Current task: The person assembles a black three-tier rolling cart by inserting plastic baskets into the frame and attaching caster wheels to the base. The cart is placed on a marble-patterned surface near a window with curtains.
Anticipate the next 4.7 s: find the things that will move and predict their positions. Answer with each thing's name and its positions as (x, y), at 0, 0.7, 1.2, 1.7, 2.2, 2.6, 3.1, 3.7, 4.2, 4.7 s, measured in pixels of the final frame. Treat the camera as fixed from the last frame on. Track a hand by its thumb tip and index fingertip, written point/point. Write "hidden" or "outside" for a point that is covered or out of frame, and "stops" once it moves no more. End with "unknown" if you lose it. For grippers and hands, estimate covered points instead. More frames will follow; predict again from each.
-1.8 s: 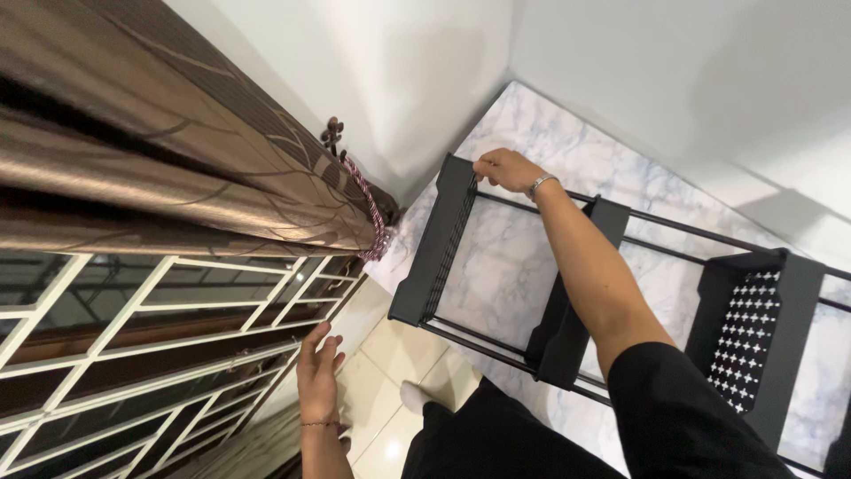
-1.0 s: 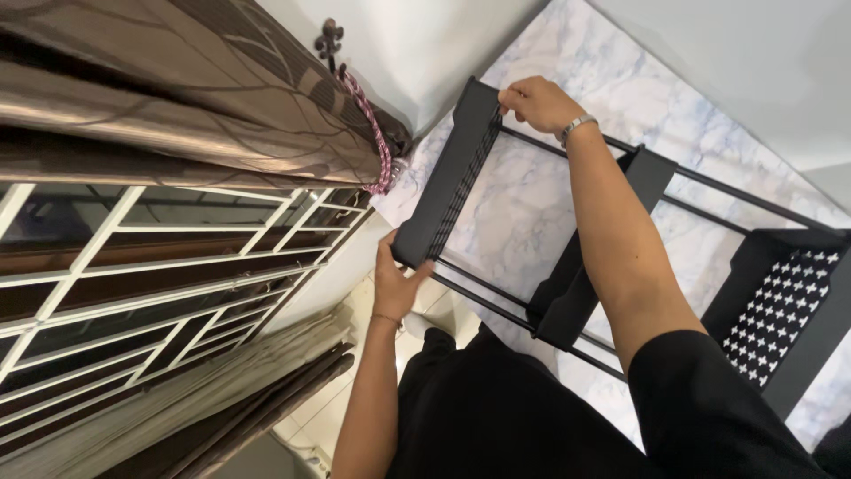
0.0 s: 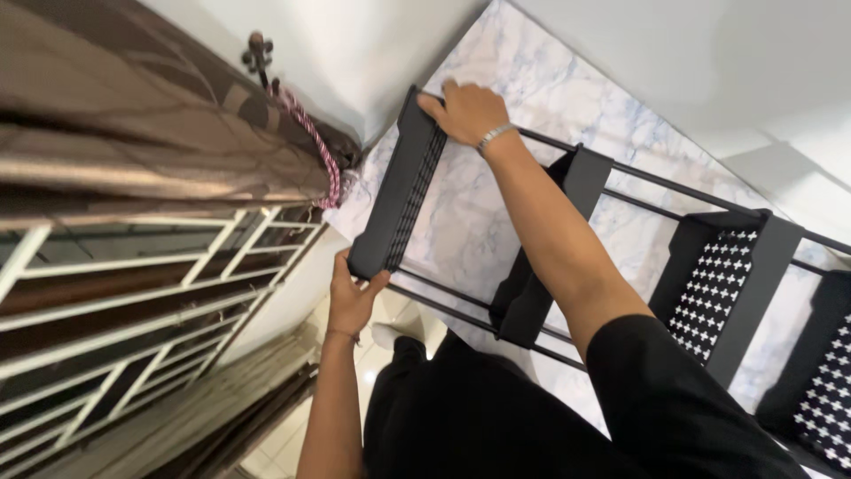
black tiered rolling cart: (636, 273) (642, 260) (640, 285) (629, 311) (615, 313) (613, 315) (611, 316) (622, 325) (653, 347) (624, 331)
left hand: (386, 272)/(363, 248) (397, 260)/(373, 235) (402, 248)/(374, 220) (389, 217)/(376, 221) (370, 224)/(366, 234) (366, 241)/(359, 260) (352, 252)/(353, 251) (341, 316)/(344, 307) (315, 379)/(316, 369) (313, 330)/(308, 317)
right hand: (422, 101)/(450, 92) (412, 77)/(446, 49) (439, 68)/(473, 24) (401, 283)/(409, 272) (387, 291)/(395, 293) (383, 307)/(390, 305) (389, 314)/(396, 313) (404, 293)/(409, 274) (434, 275)/(441, 257) (545, 353)/(565, 333)

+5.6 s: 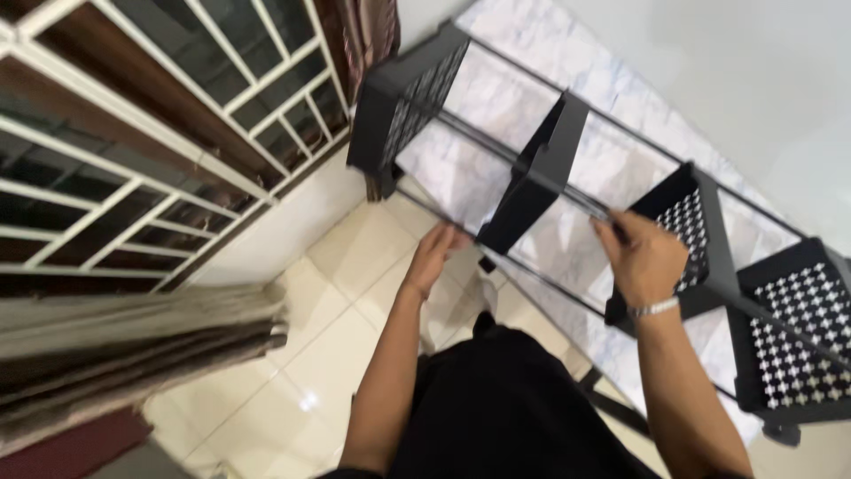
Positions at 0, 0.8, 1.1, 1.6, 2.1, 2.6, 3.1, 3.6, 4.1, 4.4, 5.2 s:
black tiered rolling cart: (609, 213) (587, 233) (589, 230) (608, 215) (620, 212) (586, 179) (575, 153) (576, 153) (570, 163) (577, 165) (582, 174)
left hand: (452, 230)/(460, 229) (473, 225)/(466, 212) (485, 204)/(473, 192) (466, 201)/(467, 195) (367, 162)/(362, 157) (408, 123)/(410, 146) (410, 121)/(409, 148) (409, 117)/(410, 144) stops
right hand: (595, 223)/(612, 215) (605, 176)/(624, 170) (621, 168)/(621, 150) (631, 169)/(639, 131) (503, 196)/(502, 165) (424, 163)/(429, 153) (423, 163)/(439, 162) (422, 156)/(436, 154) (423, 156)/(438, 152) (422, 155)/(438, 153) (420, 156)/(442, 159)

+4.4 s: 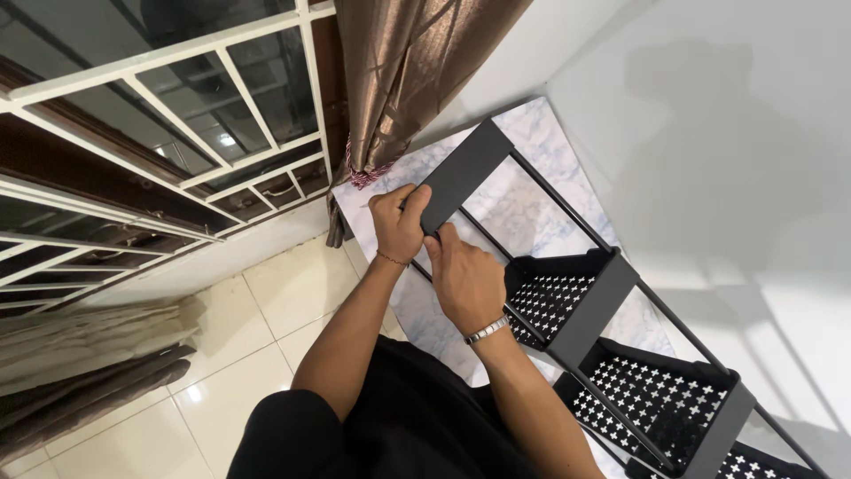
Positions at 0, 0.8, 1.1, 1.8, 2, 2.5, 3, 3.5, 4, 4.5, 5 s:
black tiered rolling cart: (594, 339) (594, 346) (598, 344) (590, 338) (593, 339) (582, 352) (571, 356) (592, 402) (577, 406) (530, 456) outside
left hand: (425, 184)/(414, 208) (424, 183)/(417, 204) (426, 183)/(419, 204) (431, 189)/(422, 206) (415, 222)/(412, 209) (385, 251)/(385, 225) (396, 293)/(408, 298) (479, 411)/(444, 403) outside outside outside
right hand: (427, 238)/(443, 237) (425, 238)/(445, 246) (429, 241)/(444, 240) (431, 239)/(445, 235) (431, 242)/(445, 236) (478, 305)/(482, 297) (581, 385)/(582, 383) (558, 413)/(561, 426) (558, 447)/(563, 463) (541, 478)/outside outside

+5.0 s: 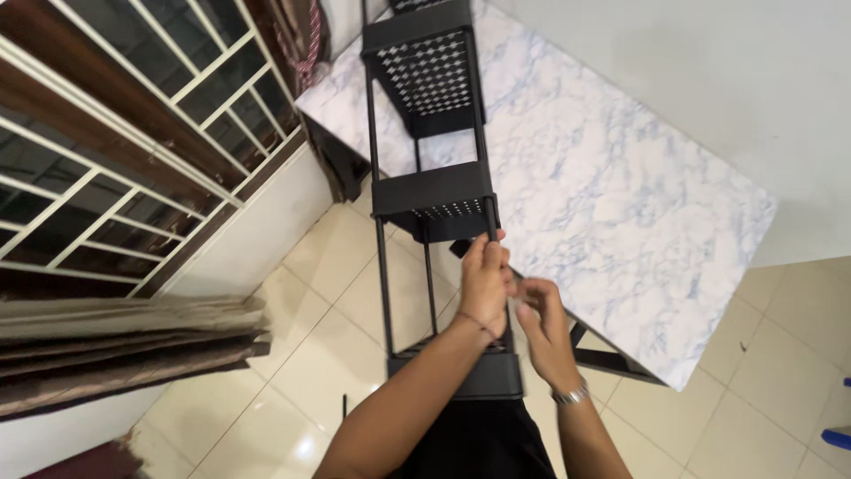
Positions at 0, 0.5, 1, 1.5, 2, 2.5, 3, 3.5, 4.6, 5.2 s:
black tiered rolling cart: (428, 140) (521, 109) (569, 104) (583, 92) (531, 80) (492, 70) (472, 67) (474, 68) (469, 75) (475, 78)
left hand: (498, 242)/(506, 233) (633, 172)/(634, 161) (677, 149)/(662, 130) (520, 142)/(505, 129) (405, 85)/(396, 80) (369, 40)/(380, 28) (363, 38)/(372, 33) (370, 26)/(377, 35) (369, 125)/(362, 119) (378, 161)/(357, 157)
right hand: (522, 305)/(524, 285) (698, 262)/(698, 246) (774, 184)/(781, 178) (762, 175)/(776, 159) (566, 127)/(569, 112) (489, 102)/(494, 106) (471, 108)/(468, 127) (469, 109)/(470, 126) (458, 19)/(461, 10) outside

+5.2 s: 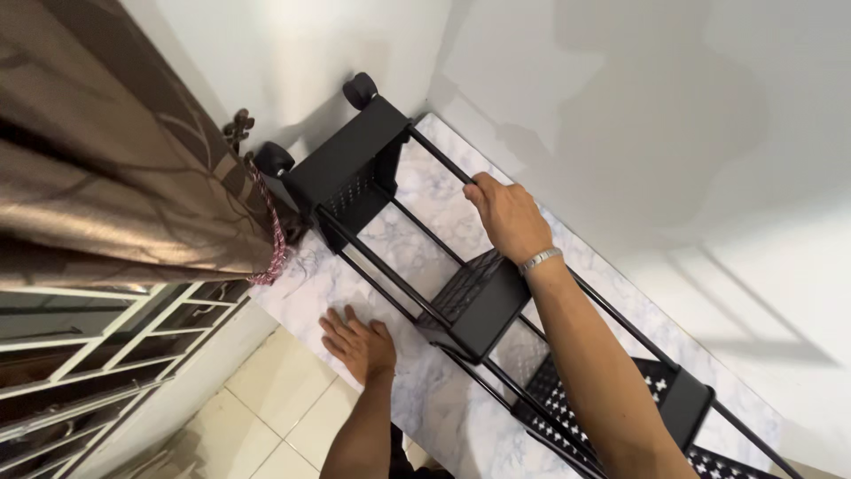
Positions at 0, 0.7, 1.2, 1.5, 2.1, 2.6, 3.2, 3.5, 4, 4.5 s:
black tiered rolling cart: (539, 346) (570, 358) (588, 342) (592, 351) outside outside outside (722, 449) (674, 371) (656, 364)
left hand: (373, 321)/(346, 309) (374, 324)/(348, 309) (604, 455)/(610, 416) outside/(651, 455) outside outside (619, 444)/(614, 476) (555, 418)/(571, 441) (534, 339)/(529, 330) (564, 354)/(518, 328)
right hand: (467, 188)/(477, 193) (533, 223)/(537, 206) (550, 438)/(548, 436) (545, 440)/(542, 423) (681, 472)/(698, 429) outside outside (844, 473)/(847, 453) (796, 400)/(796, 373) (767, 391)/(775, 357)

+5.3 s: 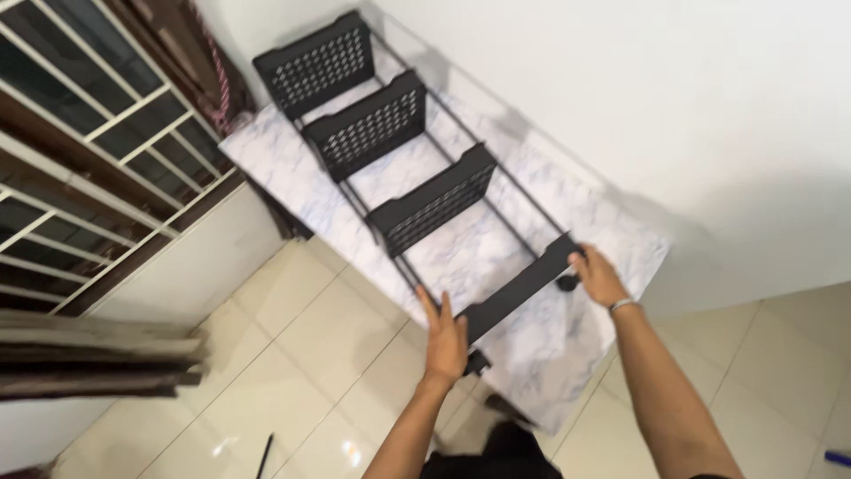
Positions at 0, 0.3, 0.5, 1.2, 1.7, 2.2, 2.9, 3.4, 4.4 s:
black tiered rolling cart: (399, 166) (415, 158) (423, 158) (419, 151) (420, 143) (416, 140) (421, 143) (420, 145) (416, 156)
black caster wheel: (611, 261) (602, 241) (611, 232) (595, 233) (597, 223) (594, 218) (598, 275) (599, 257) (606, 269)
left hand: (462, 317)/(441, 289) (473, 306)/(456, 280) (475, 304)/(457, 282) (486, 279)/(482, 271) (479, 274)/(477, 273) (477, 272)/(474, 277) (477, 275)/(477, 276) (474, 279)/(474, 280) (473, 273)/(465, 297)
right hand: (573, 256)/(576, 249) (581, 243)/(587, 235) (585, 236)/(584, 227) (587, 225)/(582, 238) (579, 220)/(579, 231) (577, 220)/(579, 222) (584, 283)/(592, 270) (586, 273)/(599, 248) (472, 333)/(470, 340)

